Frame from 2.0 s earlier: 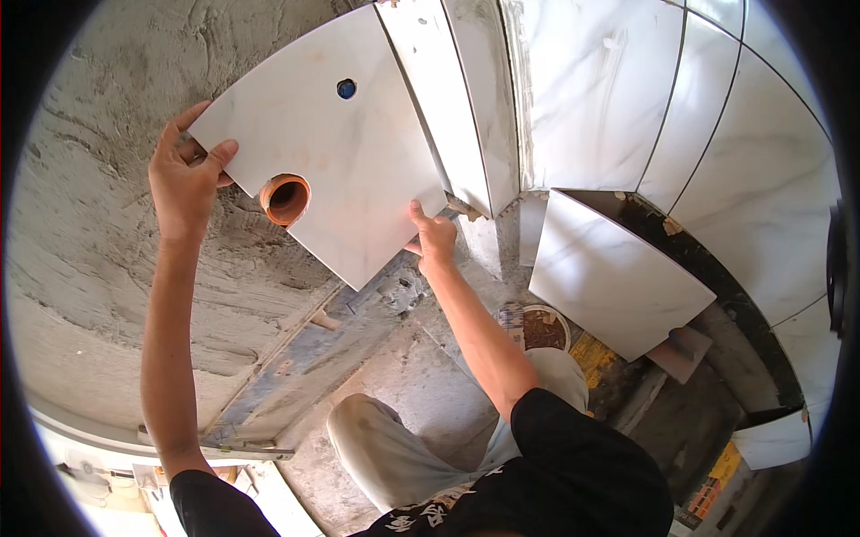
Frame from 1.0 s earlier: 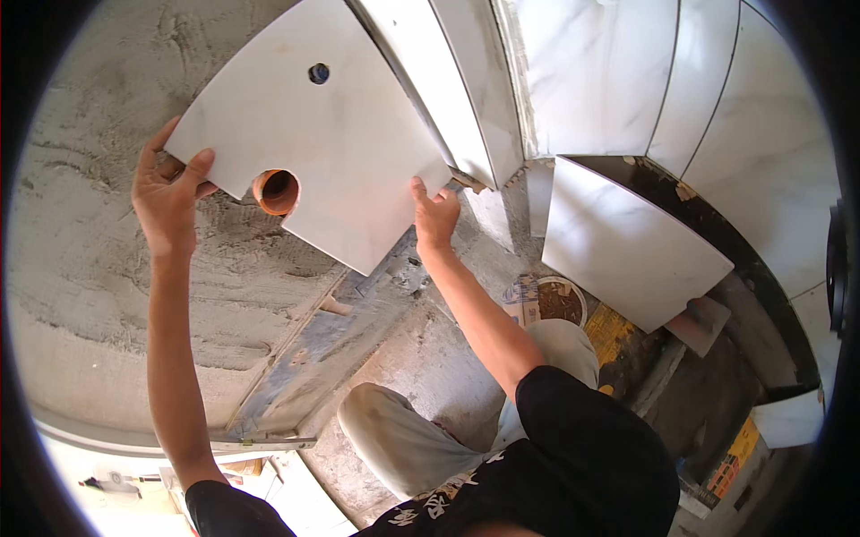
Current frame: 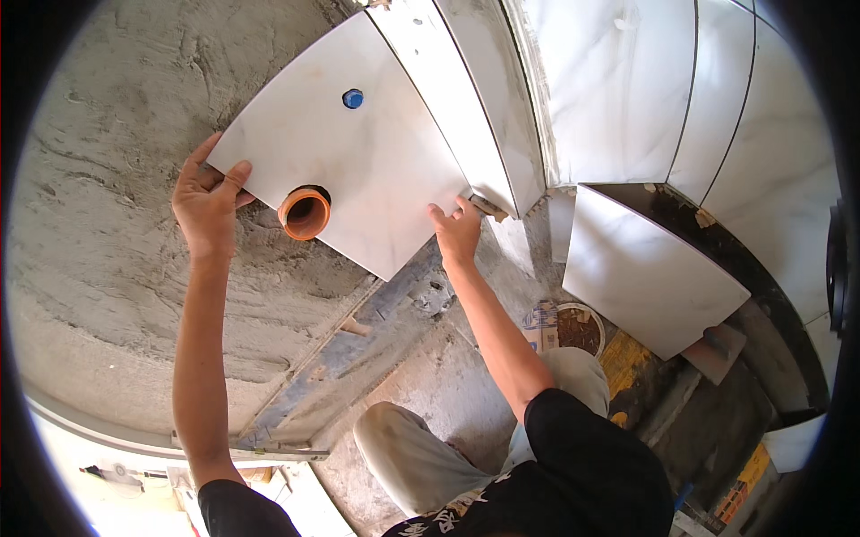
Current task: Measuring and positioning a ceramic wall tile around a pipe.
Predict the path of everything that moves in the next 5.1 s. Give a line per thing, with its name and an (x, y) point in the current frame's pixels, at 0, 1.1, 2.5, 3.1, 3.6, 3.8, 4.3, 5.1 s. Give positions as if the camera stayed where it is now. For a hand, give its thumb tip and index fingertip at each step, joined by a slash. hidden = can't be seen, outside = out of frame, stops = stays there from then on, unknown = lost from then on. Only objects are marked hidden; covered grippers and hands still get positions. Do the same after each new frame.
left hand: (244, 161)/(224, 137) (241, 137)/(233, 110) (272, 93)/(273, 67) (264, 112)/(260, 90) (256, 114)/(245, 89) (256, 112)/(245, 89) (258, 102)/(241, 86) (269, 90)/(266, 81)
right hand: (429, 208)/(457, 199) (404, 224)/(441, 202) (379, 269)/(407, 227) (371, 274)/(399, 234) (370, 276)/(395, 236) (375, 269)/(397, 233) (401, 247)/(414, 234) (378, 273)/(396, 255)

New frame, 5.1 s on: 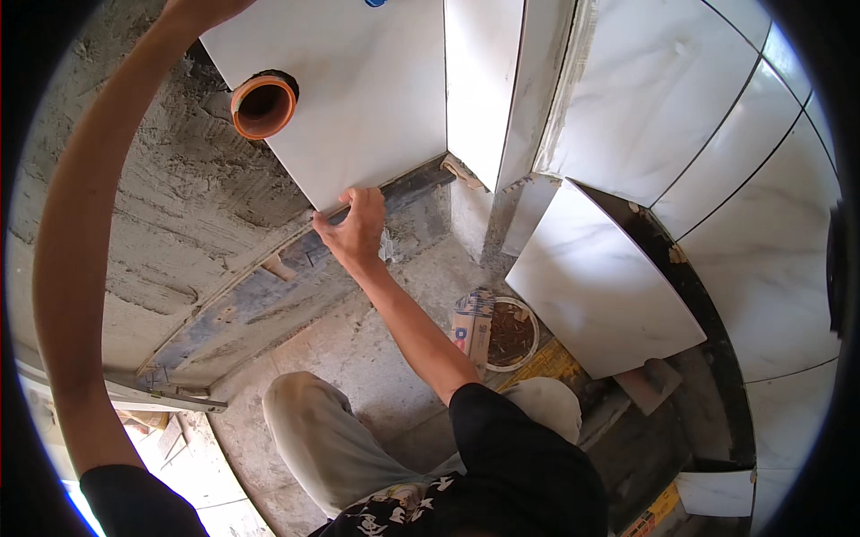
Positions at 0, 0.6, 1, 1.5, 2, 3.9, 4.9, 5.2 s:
white ceramic tile with pipe cutouts: (343, 81) (347, 66) (333, 65) (332, 57) (345, 50) hidden (316, 89) (315, 86)
tape measure with green blade: hidden hidden hidden hidden hidden hidden (525, 461) (409, 15)
right hand: (319, 214)/(345, 198) (319, 217)/(346, 200) (371, 120)/(381, 119) (403, 18)/(401, 39) (366, 35)/(368, 51) (551, 242)/(568, 242) (521, 445)/(527, 435) outside

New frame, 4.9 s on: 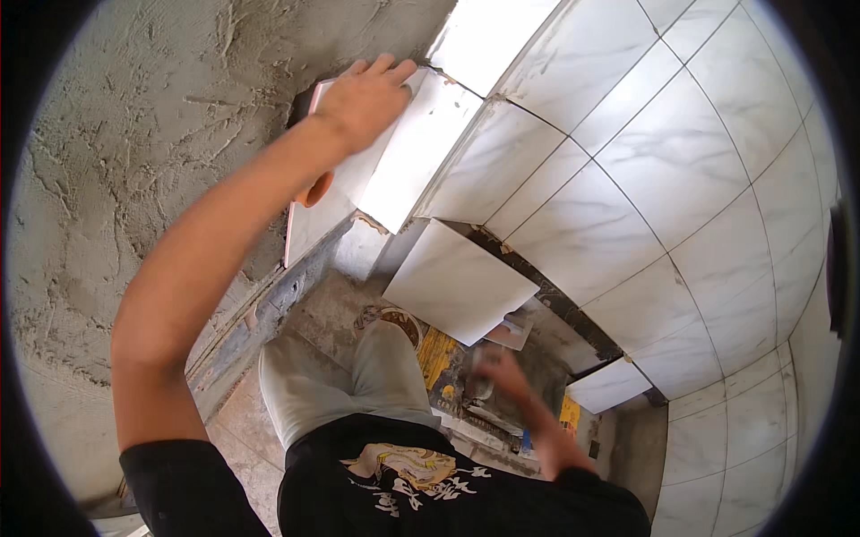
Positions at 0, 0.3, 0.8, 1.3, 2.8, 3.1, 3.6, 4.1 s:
white ceramic tile with pipe cutouts: (343, 175) (350, 175) (338, 187) (332, 204) hidden hidden (366, 90) (331, 122)
tape measure with green blade: (480, 376) (428, 154) (471, 268) (556, 171) (453, 262) (450, 261) (474, 262) (708, 41)
left hand: (380, 105)/(393, 95) (380, 123)/(415, 119) (397, 111)/(397, 106) (381, 106)/(382, 101) (403, 99)/(399, 93) (404, 101)/(400, 97) (407, 100)/(409, 94) (389, 110)/(387, 104)
right hand: (473, 367)/(471, 363) (439, 136)/(419, 134) (471, 258)/(453, 241) (541, 173)/(546, 160) (442, 266)/(447, 254) (440, 264)/(445, 252) (461, 269)/(464, 257) (694, 39)/(698, 27)

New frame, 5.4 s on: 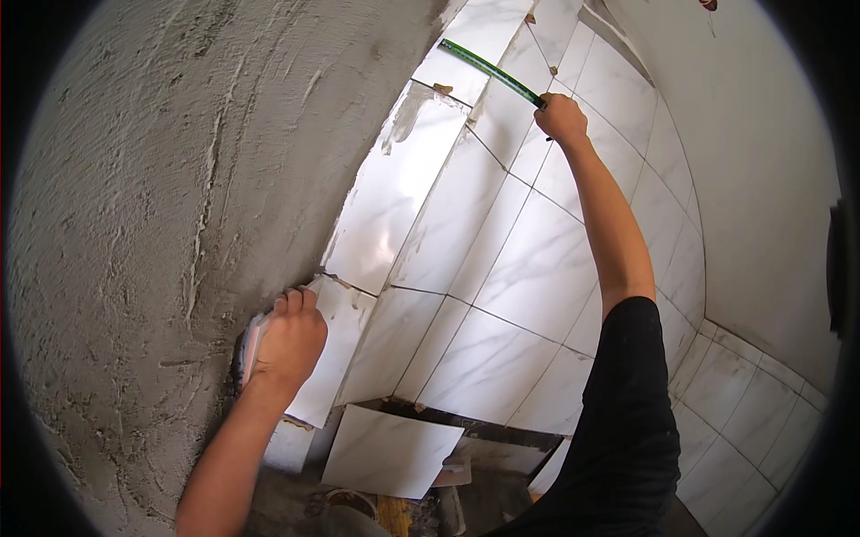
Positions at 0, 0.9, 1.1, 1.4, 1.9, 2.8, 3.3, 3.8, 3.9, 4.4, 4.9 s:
white ceramic tile with pipe cutouts: (254, 342) (255, 345) (256, 345) (255, 345) (257, 345) (257, 344) (257, 343) (267, 361) (269, 365) (280, 383) (272, 381)
tape measure with green blade: (546, 106) (547, 107) (549, 106) (549, 106) (549, 106) (550, 106) (551, 105) (582, 106) (570, 125) (423, 339) (399, 315)
left hand: (306, 325)/(300, 313) (307, 324)/(301, 312) (308, 325)/(302, 312) (307, 324)/(302, 312) (307, 324)/(302, 313) (308, 325)/(301, 312) (309, 323)/(302, 312) (308, 322)/(305, 314) (299, 320)/(296, 316) (284, 301)/(287, 295) (271, 298)/(286, 280)
right hand: (544, 112)/(541, 108) (546, 112)/(543, 107) (547, 112)/(545, 107) (549, 112)/(546, 108) (549, 113)/(546, 108) (550, 113)/(547, 108) (551, 112)/(547, 108) (558, 111)/(564, 104) (552, 127)/(561, 119) (419, 346)/(422, 338) (397, 324)/(402, 316)

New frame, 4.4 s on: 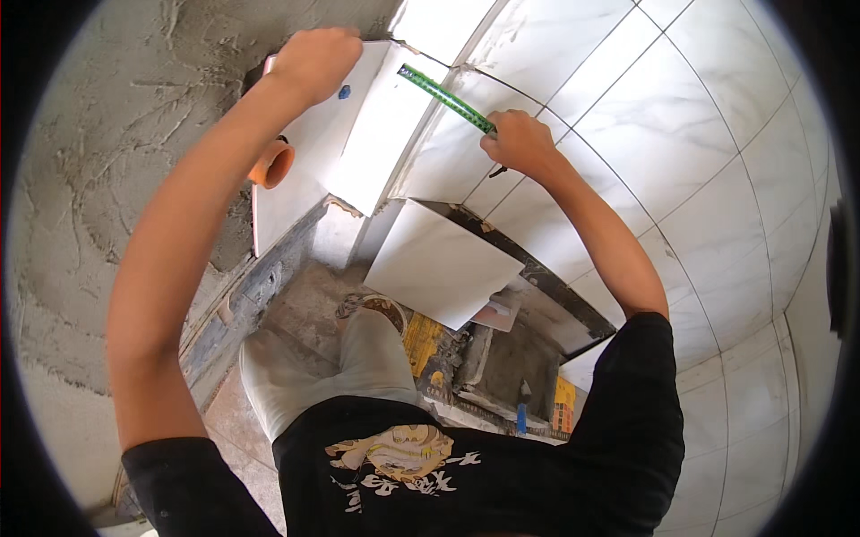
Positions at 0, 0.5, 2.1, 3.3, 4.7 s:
tape measure with green blade: (497, 133) (475, 101) hidden hidden hidden
left hand: (330, 60)/(336, 56) (318, 60)/(340, 44) (259, 237)/(248, 230) (254, 238)/(250, 234) (255, 241)/(251, 239)
right hand: (490, 139)/(496, 133) (470, 110)/(480, 105) (350, 38)/(359, 37) (357, 40)/(360, 36) (354, 46)/(355, 40)

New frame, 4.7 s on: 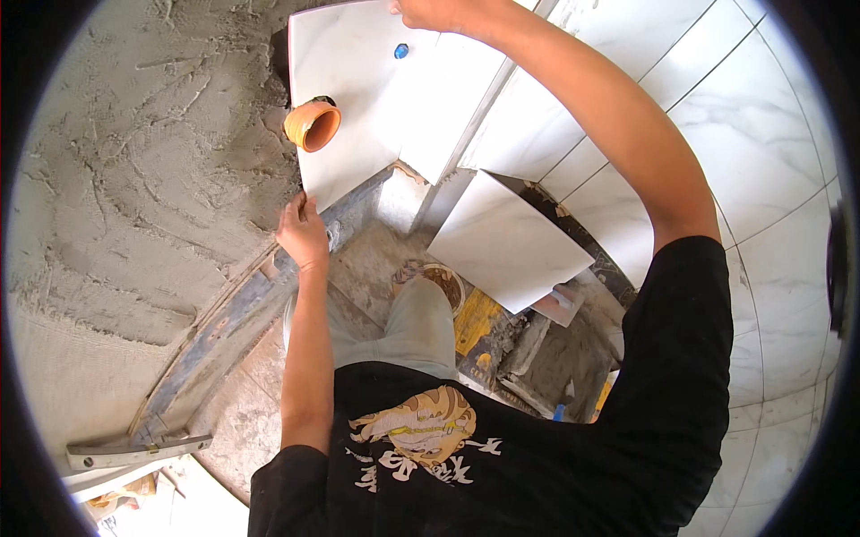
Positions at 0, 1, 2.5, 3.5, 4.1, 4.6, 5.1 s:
white ceramic tile with pipe cutouts: (356, 97) (351, 100) (361, 115) (368, 101) (354, 120) (332, 155) (314, 166)
tape measure with green blade: hidden hidden (391, 84) (595, 118) (609, 111) (510, 219) (502, 220)
left hand: (309, 200)/(305, 197) (305, 208)/(302, 204) (349, 27)/(371, 19) (357, 38)/outside (360, 33)/(385, 12) (366, 24)/(368, 14) (372, 49)/(384, 50)
right hand: (410, 3)/outside (409, 3)/outside (386, 61)/(368, 53) (591, 126)/(590, 114) (608, 121)/(607, 107) (507, 228)/(508, 215) (497, 226)/(498, 214)

